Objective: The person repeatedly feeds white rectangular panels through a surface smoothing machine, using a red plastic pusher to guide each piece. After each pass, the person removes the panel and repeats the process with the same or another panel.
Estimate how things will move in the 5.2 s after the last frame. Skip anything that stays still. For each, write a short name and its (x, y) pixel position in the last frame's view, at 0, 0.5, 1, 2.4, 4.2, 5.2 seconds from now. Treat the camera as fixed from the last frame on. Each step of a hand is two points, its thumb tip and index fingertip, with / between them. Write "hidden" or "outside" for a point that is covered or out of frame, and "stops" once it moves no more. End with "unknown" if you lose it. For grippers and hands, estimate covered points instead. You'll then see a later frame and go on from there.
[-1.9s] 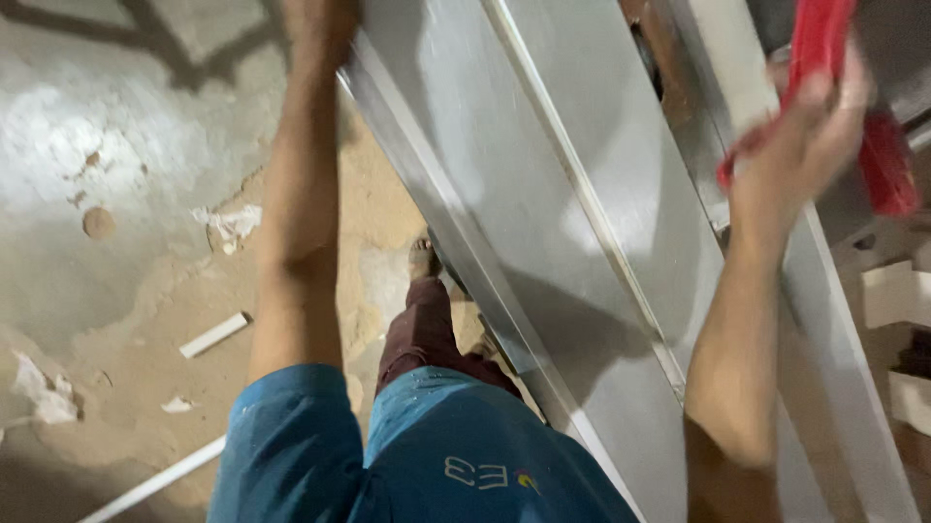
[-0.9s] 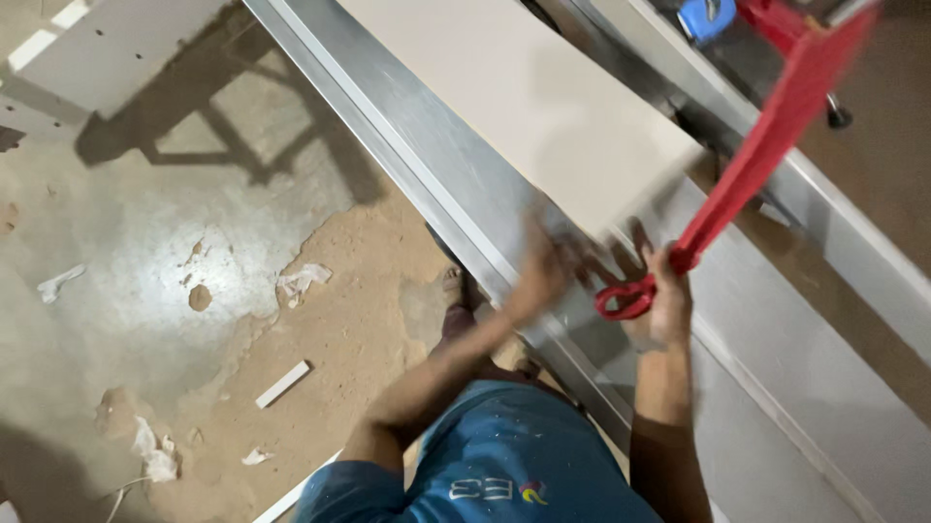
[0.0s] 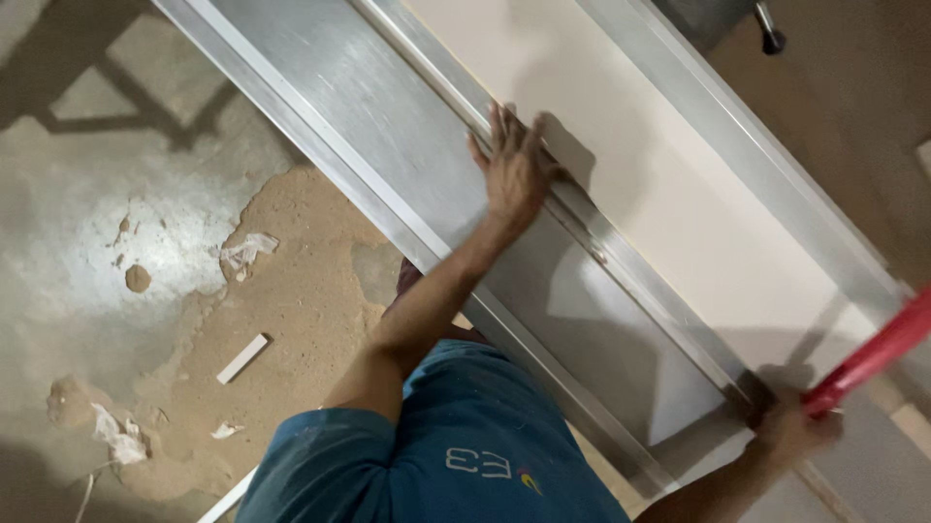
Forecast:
red plastic push stick: (880, 353) (602, 80) (570, 44) outside (656, 72) (605, 44)
white rectangular panel: (655, 196) (542, 61) (507, 42) hidden (580, 62) (510, 9)
left hand: (564, 171)/(537, 111) (458, 81)/(460, 29) (520, 112)/(505, 73) unknown
right hand: (781, 386)/(796, 393) (586, 209)/(604, 212) (593, 124)/(610, 121) (486, 63)/(499, 79) (616, 201)/(633, 199) (671, 143)/(659, 95)

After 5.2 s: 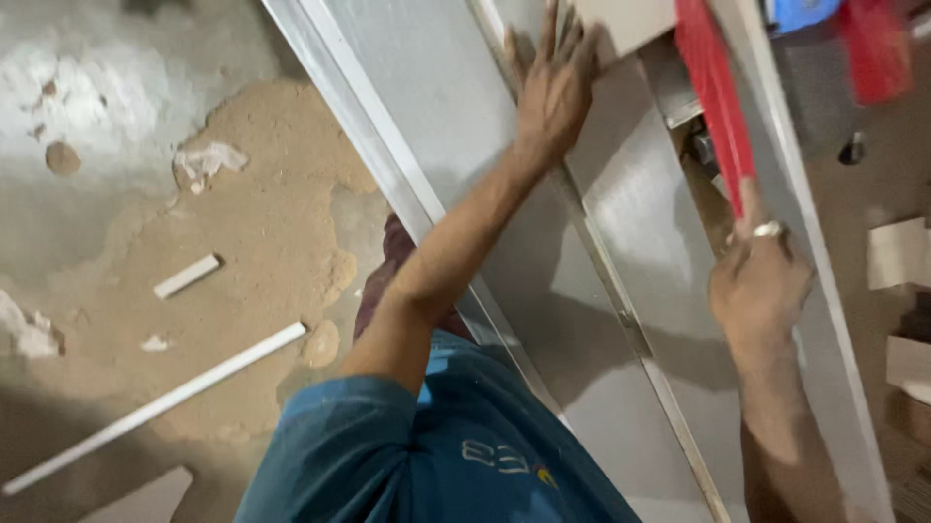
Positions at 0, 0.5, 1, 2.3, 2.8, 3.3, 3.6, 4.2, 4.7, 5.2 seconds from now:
red plastic push stick: (716, 102) outside outside (833, 452) (875, 302) (779, 115) (699, 79) (720, 83) outside outside
white rectangular panel: (628, 20) hidden hidden (747, 283) (722, 174) (692, 101) (662, 46) (640, 4) outside outside
right hand: (741, 227)/(751, 179) outside (611, 68)/(629, 88) (773, 442)/(788, 441) (732, 353)/(739, 350) (667, 179)/(692, 166) (655, 99)/(666, 88) (746, 215)/(757, 167) outside outside

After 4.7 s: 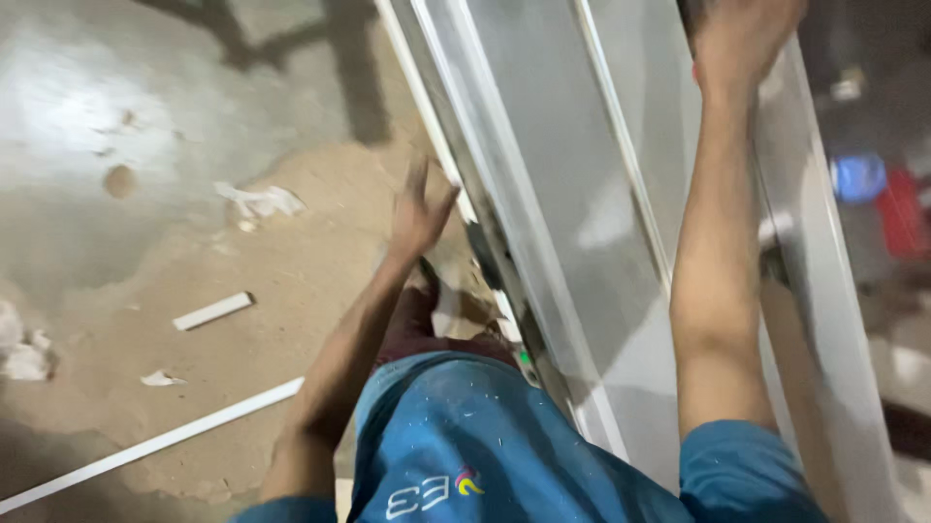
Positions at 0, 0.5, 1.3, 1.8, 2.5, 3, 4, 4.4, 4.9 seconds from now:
red plastic push stick: (640, 77) outside outside outside outside outside outside outside (407, 146)
left hand: (454, 185)/(419, 161) (327, 269)/(318, 294) outside outside outside outside outside outside (289, 108)/(303, 88)
right hand: outside/(737, 1) (499, 10)/outside outside outside outside outside outside outside (316, 154)/(330, 158)

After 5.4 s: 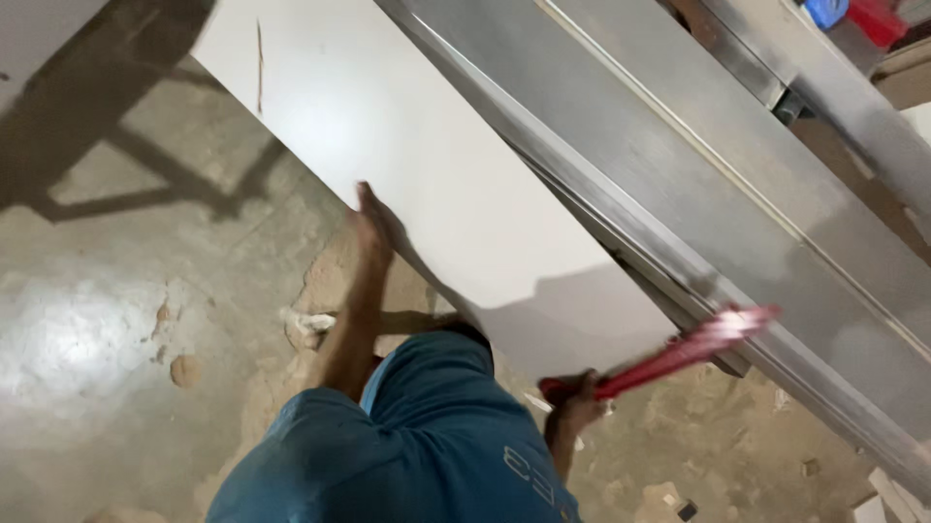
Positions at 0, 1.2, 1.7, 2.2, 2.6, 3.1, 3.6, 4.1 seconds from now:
red plastic push stick: (672, 356) outside (890, 199) (761, 102) (829, 137) (753, 36) outside (884, 81)
white rectangular panel: (429, 182) (784, 222) (704, 151) (656, 113) (662, 112) (607, 79) (546, 42) (479, 3)
left hand: (371, 178)/(331, 181) (745, 264)/(723, 221) (605, 151)/(584, 118) (672, 203)/(665, 170) (676, 200)/(665, 172) unknown
right hand: (593, 369)/(588, 372) outside (829, 283)/(838, 282) (744, 150)/(746, 148) (885, 209)/(883, 178) (774, 48)/(767, 19) (841, 35)/(833, 14) (809, 177)/(814, 189)

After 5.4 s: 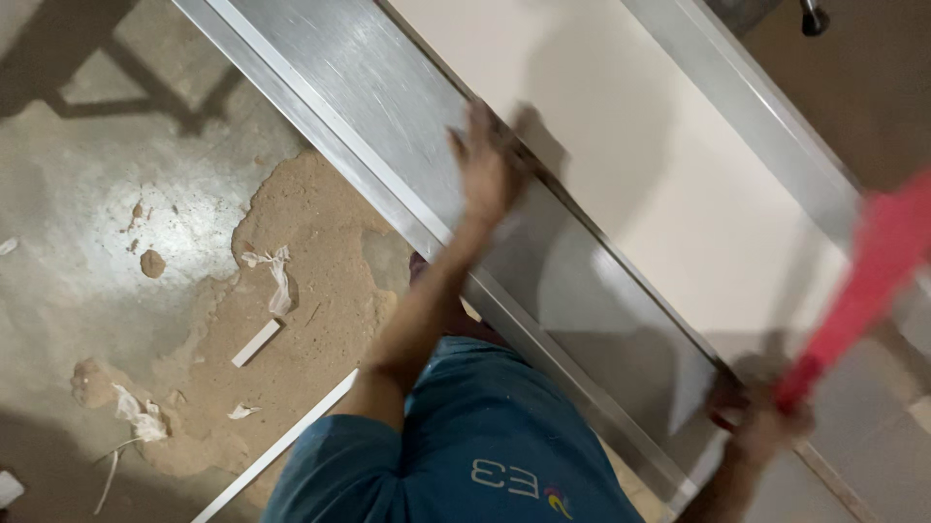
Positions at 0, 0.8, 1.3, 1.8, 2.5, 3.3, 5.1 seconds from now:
red plastic push stick: (858, 298) (583, 43) (607, 15) outside outside (862, 444) (638, 54)
white rectangular panel: (640, 153) (504, 36) (483, 9) outside outside (658, 224) (517, 12)
left hand: (540, 162)/(518, 101) (505, 122)/(487, 75) (468, 89)/(456, 54) unknown
right hand: (763, 372)/(770, 376) (584, 122)/(589, 118) (678, 123)/(668, 71) outside (618, 116)/(626, 113) (834, 429)/(857, 426) (701, 169)/(698, 127)

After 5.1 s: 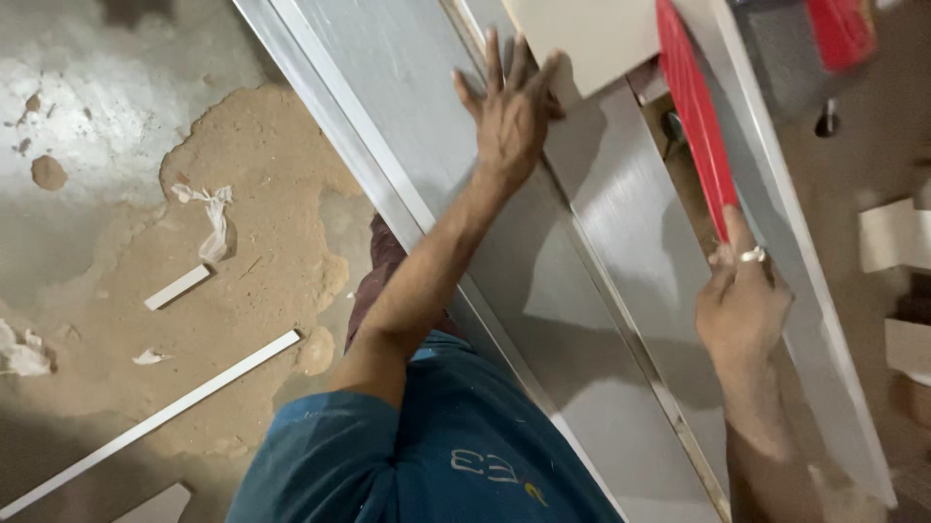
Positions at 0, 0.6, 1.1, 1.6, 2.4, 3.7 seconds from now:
red plastic push stick: (698, 123) outside outside (798, 267) (778, 441) (681, 102)
white rectangular panel: (589, 36) outside outside (536, 30) (682, 214) (588, 10)
right hand: (723, 251)/(734, 213) outside (617, 107)/(613, 127) (696, 298)/(691, 300) (739, 429)/(752, 423) (702, 200)/(721, 161)

